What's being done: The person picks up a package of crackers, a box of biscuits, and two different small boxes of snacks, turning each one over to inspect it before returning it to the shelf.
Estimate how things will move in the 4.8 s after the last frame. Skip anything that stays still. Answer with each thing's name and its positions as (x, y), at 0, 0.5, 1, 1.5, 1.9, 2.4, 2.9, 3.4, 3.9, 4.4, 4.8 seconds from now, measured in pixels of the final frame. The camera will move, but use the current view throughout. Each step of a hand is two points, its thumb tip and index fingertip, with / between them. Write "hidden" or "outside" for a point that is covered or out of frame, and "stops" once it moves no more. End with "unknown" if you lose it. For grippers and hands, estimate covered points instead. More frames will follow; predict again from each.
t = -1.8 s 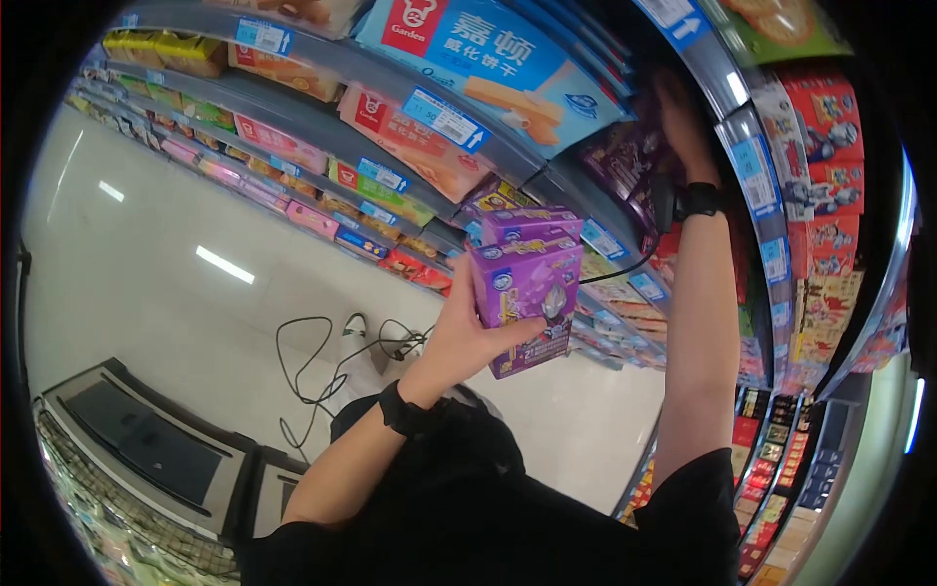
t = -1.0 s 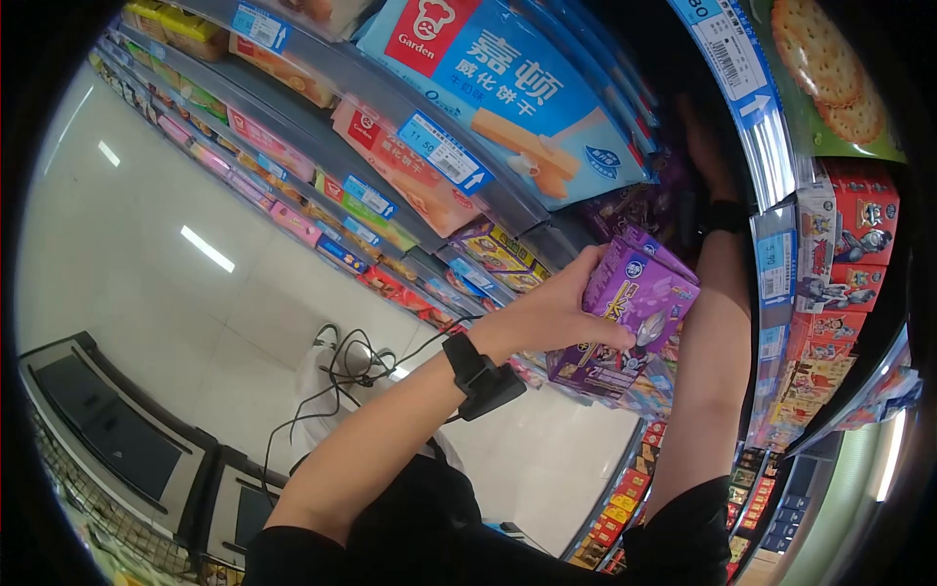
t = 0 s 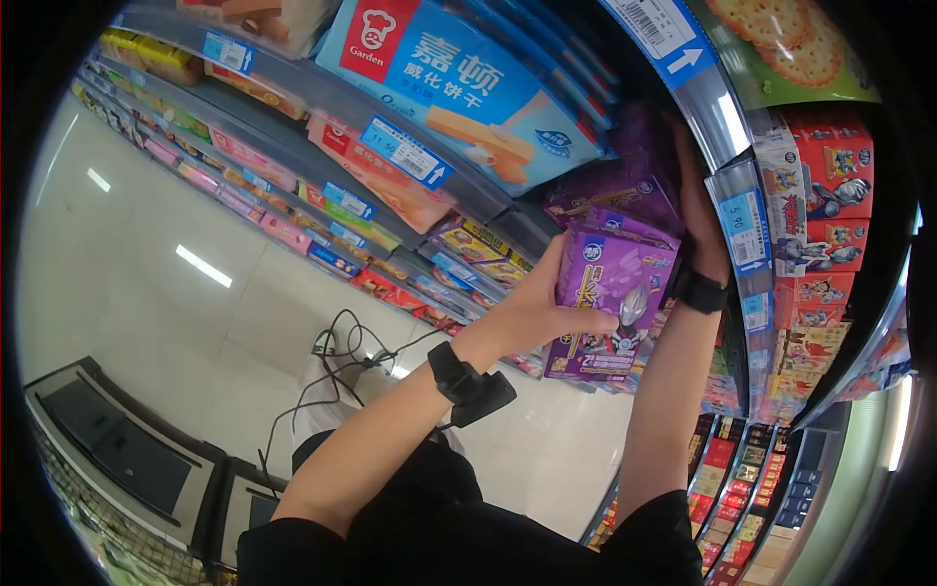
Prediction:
stack of purple Ultraman candy boxes: (612, 296) (610, 297) (607, 295) (607, 300) (607, 309) (613, 284) (630, 262) (645, 243) (635, 222) (629, 211) (615, 208)
left hand: (616, 323)/(596, 236) (608, 333)/(584, 232) (608, 327)/(592, 246) (607, 334)/(593, 250) (604, 346)/(591, 268) (597, 342)/(579, 239) (619, 286)/(591, 205) (592, 256)/(613, 197) (590, 220)/(606, 180) (577, 225)/(594, 214) (556, 254)/(583, 245)
right hand: (679, 139)/(686, 115) (649, 196)/(674, 145) (644, 218)/(674, 150) (642, 172)/(667, 139) (629, 166)/(667, 114) (670, 203)/(677, 179) (610, 294)/(637, 253) (617, 271)/(663, 236) (601, 247)/(643, 218) (592, 238)/(631, 211) (584, 247)/(621, 221)

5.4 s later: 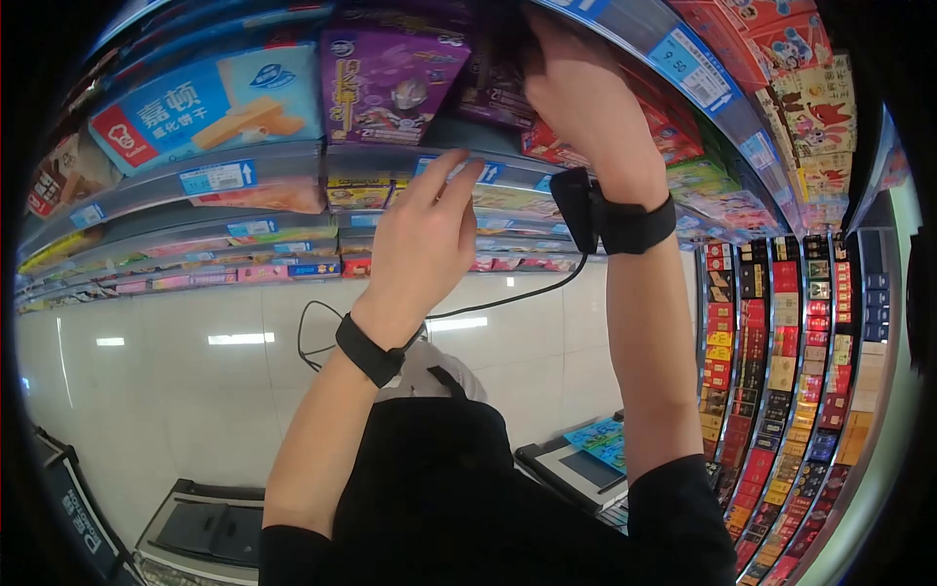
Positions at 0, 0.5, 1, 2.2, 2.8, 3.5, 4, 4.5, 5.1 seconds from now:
row of purple candy boxes: (495, 81) (475, 85) (476, 94) hidden hidden hidden hidden (515, 101) (509, 90)
left hand: (460, 207)/(473, 166) (485, 191)/(497, 142) (455, 197)/(497, 137) (453, 198)/(487, 143) (464, 193)/(495, 139) (463, 181)/(486, 144) (450, 178)/(484, 142) (466, 176)/(493, 132) (483, 167)/(490, 136)
right hand: (532, 64)/(537, 30) outside outside outside outside outside outside (471, 8)/outside (535, 92)/(530, 59)

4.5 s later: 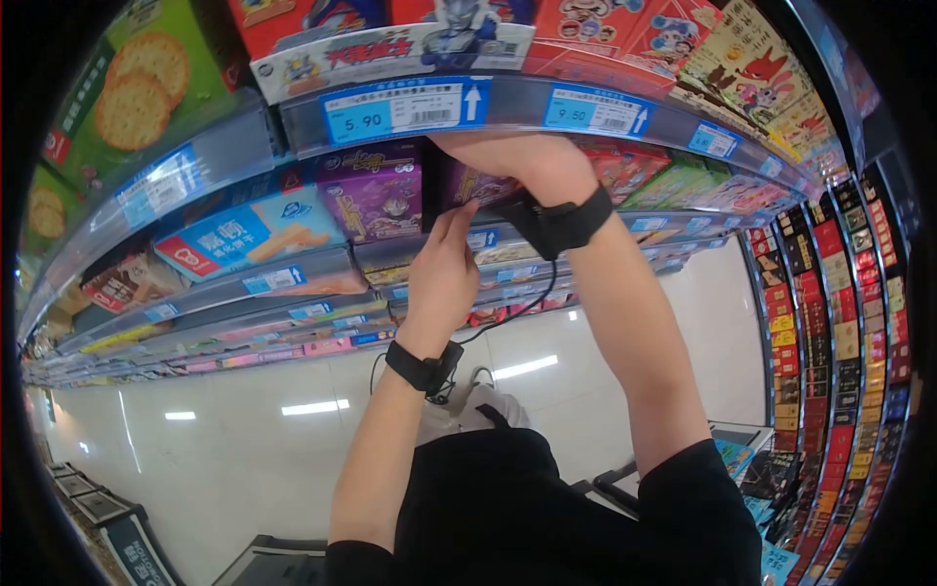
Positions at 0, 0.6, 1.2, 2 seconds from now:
left hand: (461, 249)/(473, 209) (467, 243)/(468, 216) (464, 256)/(452, 247) (442, 248)/(430, 249)
right hand: (413, 128)/(411, 110) (482, 178)/(477, 144) (482, 187)/(469, 128) (463, 188)/(465, 123)

